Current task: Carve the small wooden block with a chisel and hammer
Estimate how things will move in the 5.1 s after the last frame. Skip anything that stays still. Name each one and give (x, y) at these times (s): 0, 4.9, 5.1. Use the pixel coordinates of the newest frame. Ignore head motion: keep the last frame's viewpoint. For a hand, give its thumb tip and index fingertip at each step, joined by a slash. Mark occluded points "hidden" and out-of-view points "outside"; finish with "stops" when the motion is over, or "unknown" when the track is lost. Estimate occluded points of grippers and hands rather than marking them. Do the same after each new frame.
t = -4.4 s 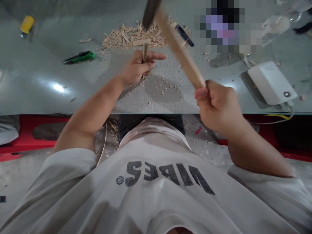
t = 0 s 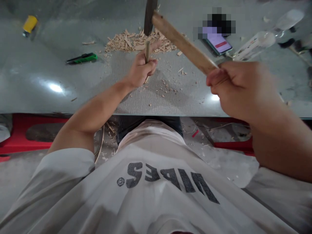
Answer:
wooden-handled hammer: (179, 42) hidden (187, 51)
left hand: (160, 60)/(166, 48) (154, 62)/(161, 43) (156, 64)/(162, 46)

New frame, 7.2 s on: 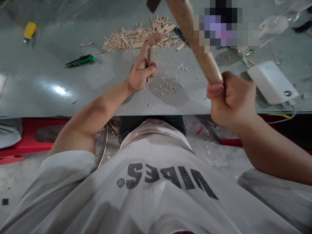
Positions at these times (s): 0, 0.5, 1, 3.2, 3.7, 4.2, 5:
wooden-handled hammer: (193, 36) (181, 53) (189, 53) hidden (199, 11) outside (154, 39)
slim chisel: (148, 63) (149, 65) (151, 65) (127, 52) (136, 70) (132, 56) (123, 55)
left hand: (154, 63)/(157, 43) (154, 66)/(157, 47) (154, 68)/(159, 47) (134, 35)/(133, 38) (142, 55)/(132, 60) (145, 51)/(142, 48) (122, 11)/(132, 44)
right hand: (208, 82)/(212, 93) (208, 90)/(204, 98) (201, 94)/(204, 104) unknown

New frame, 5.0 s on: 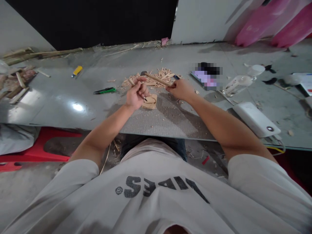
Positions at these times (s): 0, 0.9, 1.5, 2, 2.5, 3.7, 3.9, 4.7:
wooden-handled hammer: (160, 81) (163, 69) (169, 85) (162, 89) (173, 72) (171, 86) (180, 65) (169, 81)
slim chisel: (137, 90) (151, 93) (153, 92) (154, 93) (154, 92) (155, 92) (156, 91) (153, 91)
left hand: (141, 68)/(144, 84) (161, 85)/(160, 93) (167, 88)/(165, 93) (168, 89)/(171, 92) (168, 88)/(171, 91) (167, 88)/(170, 90) (168, 89)/(172, 89) (166, 86)/(168, 91)
right hand: (166, 89)/(172, 91) (174, 81)/(182, 81) (194, 92)/(203, 105) (190, 94)/(208, 107) (199, 89)/(206, 103) (204, 94)/(204, 104) (207, 90)/(206, 101) (200, 90)/(208, 105)

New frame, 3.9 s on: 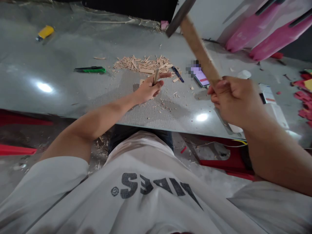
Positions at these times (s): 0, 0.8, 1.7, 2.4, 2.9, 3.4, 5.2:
wooden-handled hammer: (199, 51) (189, 67) hidden (185, 93) (189, 96) stops
black earbud case: (204, 66) (204, 66) (204, 66) (204, 66) (204, 66) (204, 63) (175, 112)
left hand: (166, 80)/(171, 81) (165, 76)/(166, 82) (169, 78)/(171, 81) (162, 75)/(165, 66) (139, 70)/(139, 51) (146, 86)/(148, 61) unknown

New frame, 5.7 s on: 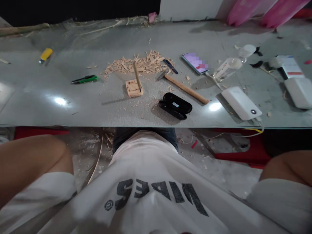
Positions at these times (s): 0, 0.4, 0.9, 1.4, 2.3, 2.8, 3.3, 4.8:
wooden-handled hammer: (184, 88) (184, 88) (184, 88) (184, 88) (184, 88) (184, 88) (184, 88) (169, 50)
black earbud case: (175, 106) (175, 106) (173, 107) (173, 108) hidden hidden (213, 67) hidden

